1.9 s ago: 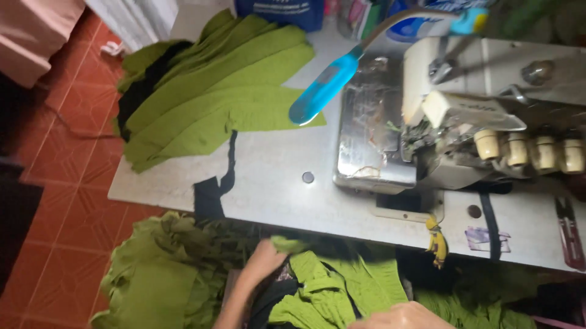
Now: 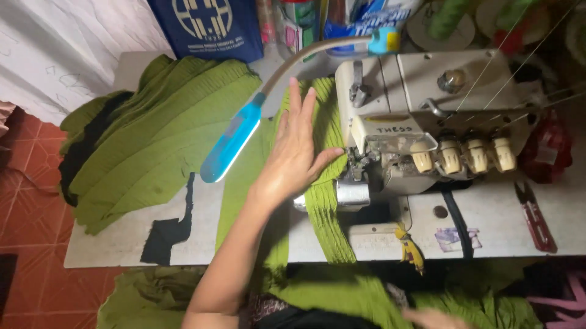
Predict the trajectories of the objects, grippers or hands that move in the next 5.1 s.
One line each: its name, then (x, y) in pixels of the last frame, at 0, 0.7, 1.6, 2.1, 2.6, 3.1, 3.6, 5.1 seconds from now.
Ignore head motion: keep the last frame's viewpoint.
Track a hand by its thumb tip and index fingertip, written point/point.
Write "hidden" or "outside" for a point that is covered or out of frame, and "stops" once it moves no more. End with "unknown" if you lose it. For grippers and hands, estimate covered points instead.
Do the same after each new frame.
green smocked garment: (311, 201) (319, 182) (304, 192) (304, 192) (304, 192) (304, 192) (304, 192) (291, 177)
green ribbed fabric strip: (169, 164) (169, 164) (198, 150) (328, 302) (337, 305) (309, 300) (335, 223) (337, 214)
left hand: (344, 149)/(315, 89) (336, 189)/(328, 154) (169, 147)/(168, 144) outside (313, 311)/(328, 297) (297, 284)/(302, 277) (356, 178)/(345, 176) (358, 271)/(362, 263)
right hand: (406, 327)/(396, 289) (354, 243)/(349, 219) (356, 283)/(342, 277) (320, 249)/(283, 264) (332, 302)/(320, 275) (320, 312)/(325, 308) (356, 255)/(361, 251) (367, 274)/(356, 253)

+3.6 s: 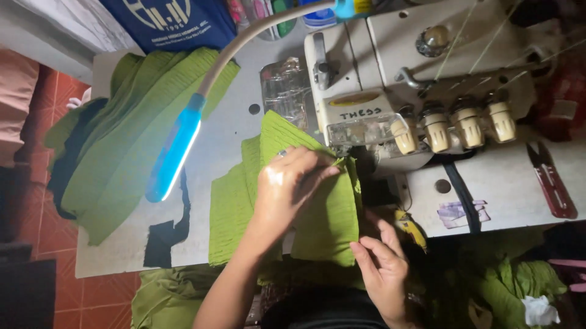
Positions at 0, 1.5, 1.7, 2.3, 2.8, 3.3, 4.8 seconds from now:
green smocked garment: (266, 183) (269, 178) (270, 177) (266, 172) (266, 187) (231, 196) (237, 190)
green ribbed fabric strip: (325, 219) (329, 208) (325, 210) (321, 185) (310, 163) (315, 211) (318, 190)
left hand: (338, 173)/(327, 172) (347, 274)/(352, 264) (361, 289)/(350, 279) (362, 241)/(351, 240) (341, 215)/(347, 205) (162, 202)/(145, 207) (344, 307)/(343, 299)
right hand: (354, 249)/(358, 244) (366, 268)/(353, 247) (363, 264)/(357, 246) (364, 220)/(357, 191) (342, 252)/(334, 247) (336, 289)/(353, 298) (352, 302)/(350, 304)

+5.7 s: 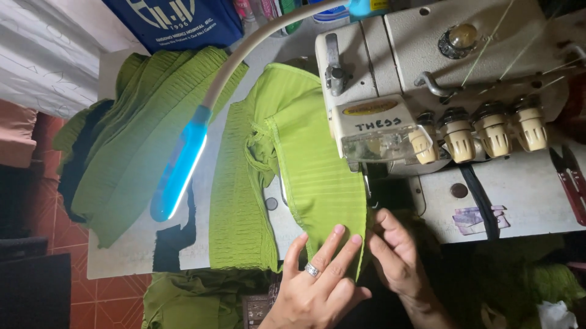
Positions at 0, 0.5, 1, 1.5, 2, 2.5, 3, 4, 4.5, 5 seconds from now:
red thread snips: (572, 186) (572, 186) (572, 186) (572, 186) (572, 186) (572, 186) (572, 186) (455, 240) (350, 248) (529, 192)
green smocked garment: (252, 187) (255, 181) (250, 211) (262, 191) (264, 188) (250, 181) (239, 170) (215, 179) (206, 185) (219, 211)
green ribbed fabric strip: (320, 174) (311, 155) (310, 157) (312, 154) (314, 156) (298, 138) (288, 123) (259, 148) (262, 162) (253, 193)
left hand: (372, 292)/(339, 294) (366, 254)/(343, 259) (143, 228)/(124, 228) (341, 248)/(346, 245) (347, 259)/(357, 252) (337, 246)/(344, 230) (314, 198)/(333, 186) (278, 192)/(276, 156) (275, 228)/(284, 188) (241, 281)/(242, 261)
right hand: (368, 231)/(357, 221) (360, 229)/(355, 228) (343, 250)/(345, 236) (359, 253)/(361, 245) (367, 257)/(358, 261) (362, 236)/(356, 247) (357, 190)/(361, 224) (443, 259)/(471, 222) (359, 235)/(361, 226) (527, 194)/(552, 195)

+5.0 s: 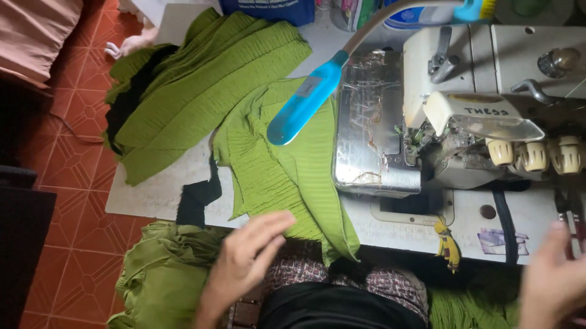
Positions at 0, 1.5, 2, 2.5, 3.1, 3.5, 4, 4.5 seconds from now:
red thread snips: (570, 219) (556, 226) stops
green smocked garment: (279, 169) (348, 301) (380, 303) (359, 268) (342, 236) (324, 216) (356, 204) (358, 179)
right hand: (560, 225)/(583, 230) outside outside/(462, 328) (531, 306)/(506, 302) (514, 235)/(505, 220) (436, 286)/(426, 263) (404, 249)/(396, 236) (396, 231)/(392, 235)

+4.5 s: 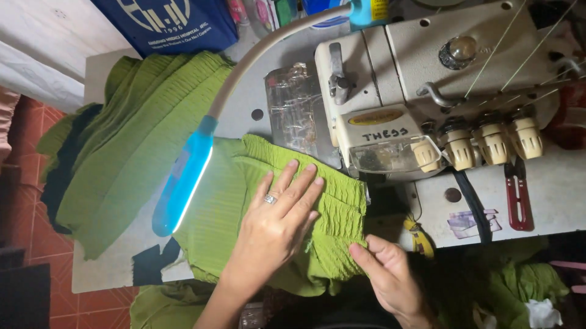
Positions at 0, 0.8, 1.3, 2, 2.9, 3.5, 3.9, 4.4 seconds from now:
green smocked garment: (288, 215) (277, 215) (267, 216) (263, 223) (295, 221) (305, 218) (306, 220) (298, 215)
left hand: (317, 211)/(320, 181) (252, 188)/(256, 154) (263, 199)/(248, 185) (236, 241)/(244, 233) (318, 196)/(334, 182) (319, 169)/(326, 188) (310, 182)/(321, 184) (325, 175)/(326, 161)
right hand: (351, 250)/(347, 255) (319, 266)/(326, 244) (276, 248)/(304, 259) (279, 254)/(264, 230) (364, 238)/(376, 242) (361, 234)/(371, 223) (365, 230)/(362, 224) (364, 232)/(371, 247)

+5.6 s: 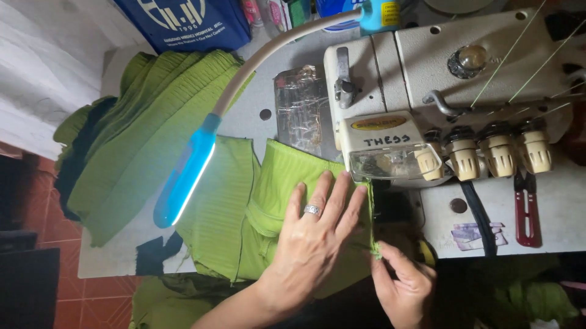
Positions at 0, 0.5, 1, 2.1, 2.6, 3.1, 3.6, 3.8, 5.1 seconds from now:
green smocked garment: (275, 215) (282, 218) (298, 225) (297, 218) (273, 213) (278, 206) (291, 200) (298, 193) (297, 199)
left hand: (359, 225)/(363, 186) (332, 179)/(329, 162) (325, 160)/(334, 125) (289, 166)/(295, 165) (342, 236)/(359, 210) (351, 225)/(363, 186) (304, 157)/(311, 146) (255, 197)/(214, 174) (293, 128)/(292, 122)
right hand: (372, 253)/(376, 244) (373, 244)/(373, 239) (366, 241)/(368, 255) (364, 235)/(369, 251) (372, 241)/(365, 243) (370, 235)/(368, 249) (368, 236)/(385, 260) (356, 257)/(363, 258) (424, 295)/(422, 292)

